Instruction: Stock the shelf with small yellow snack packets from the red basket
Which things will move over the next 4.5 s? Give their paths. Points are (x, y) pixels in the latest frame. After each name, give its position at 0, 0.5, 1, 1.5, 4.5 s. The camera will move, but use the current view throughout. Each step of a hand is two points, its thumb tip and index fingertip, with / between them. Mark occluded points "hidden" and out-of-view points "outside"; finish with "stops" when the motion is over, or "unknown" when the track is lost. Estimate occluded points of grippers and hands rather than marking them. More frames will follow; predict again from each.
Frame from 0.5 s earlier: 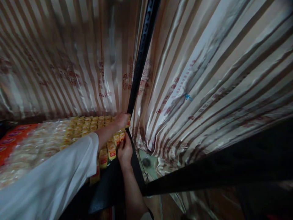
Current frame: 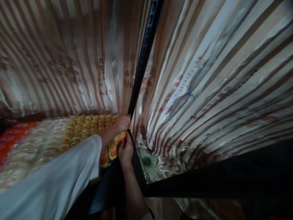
small yellow snack packet: (129, 118) (128, 120) (127, 122) (126, 124) (126, 124)
left hand: (127, 122)/(129, 120) (126, 121)/(127, 122) (127, 121)/(127, 120) (120, 156)/(128, 149) unknown
right hand: (124, 140)/(126, 132) (124, 140)/(126, 132) (122, 140)/(129, 131) (125, 140)/(131, 132) (113, 187)/(104, 200)

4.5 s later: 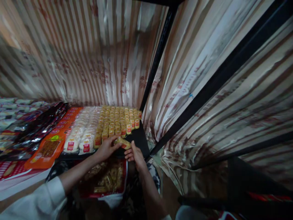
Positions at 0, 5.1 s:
right hand: (132, 140)/(126, 149) (106, 171)/(102, 169)

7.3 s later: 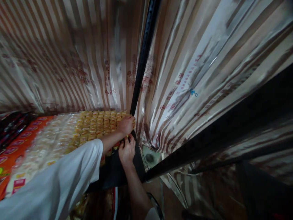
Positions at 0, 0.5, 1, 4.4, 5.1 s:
left hand: (132, 124)/(135, 120) (132, 123)/(135, 122) (132, 123)/(134, 121) outside outside/(72, 209)
right hand: (124, 143)/(124, 136) (125, 140)/(125, 136) (125, 139)/(125, 135) outside (99, 208)/(94, 212)

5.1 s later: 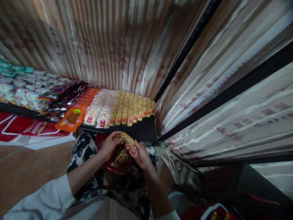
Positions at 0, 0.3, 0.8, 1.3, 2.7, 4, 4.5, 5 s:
small yellow snack packet: (128, 139) (133, 139) (141, 130) (149, 125) (150, 114) hidden hidden hidden
left hand: (124, 140)/(122, 134) (128, 137)/(129, 133) (137, 131)/(134, 124) (143, 132)/(144, 128) (148, 122)/(148, 119) unknown
right hand: (134, 139)/(130, 142) (140, 139)/(140, 138) (147, 134)/(147, 132) (151, 126)/(153, 122) (148, 119)/(147, 118) (115, 156)/(112, 154) unknown

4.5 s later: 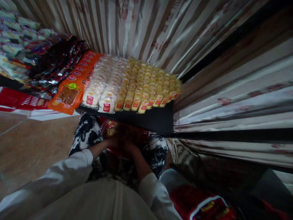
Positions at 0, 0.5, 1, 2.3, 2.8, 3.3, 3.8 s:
small yellow snack packet: hidden (123, 134) (139, 139) (177, 103) (189, 92) (186, 94) (183, 97)

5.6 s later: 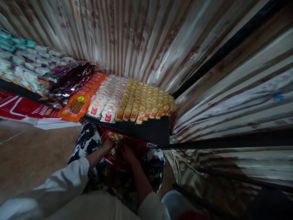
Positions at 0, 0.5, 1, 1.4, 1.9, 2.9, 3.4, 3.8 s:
small yellow snack packet: hidden hidden hidden (126, 143) (131, 140) (148, 131) (172, 117) (175, 113)

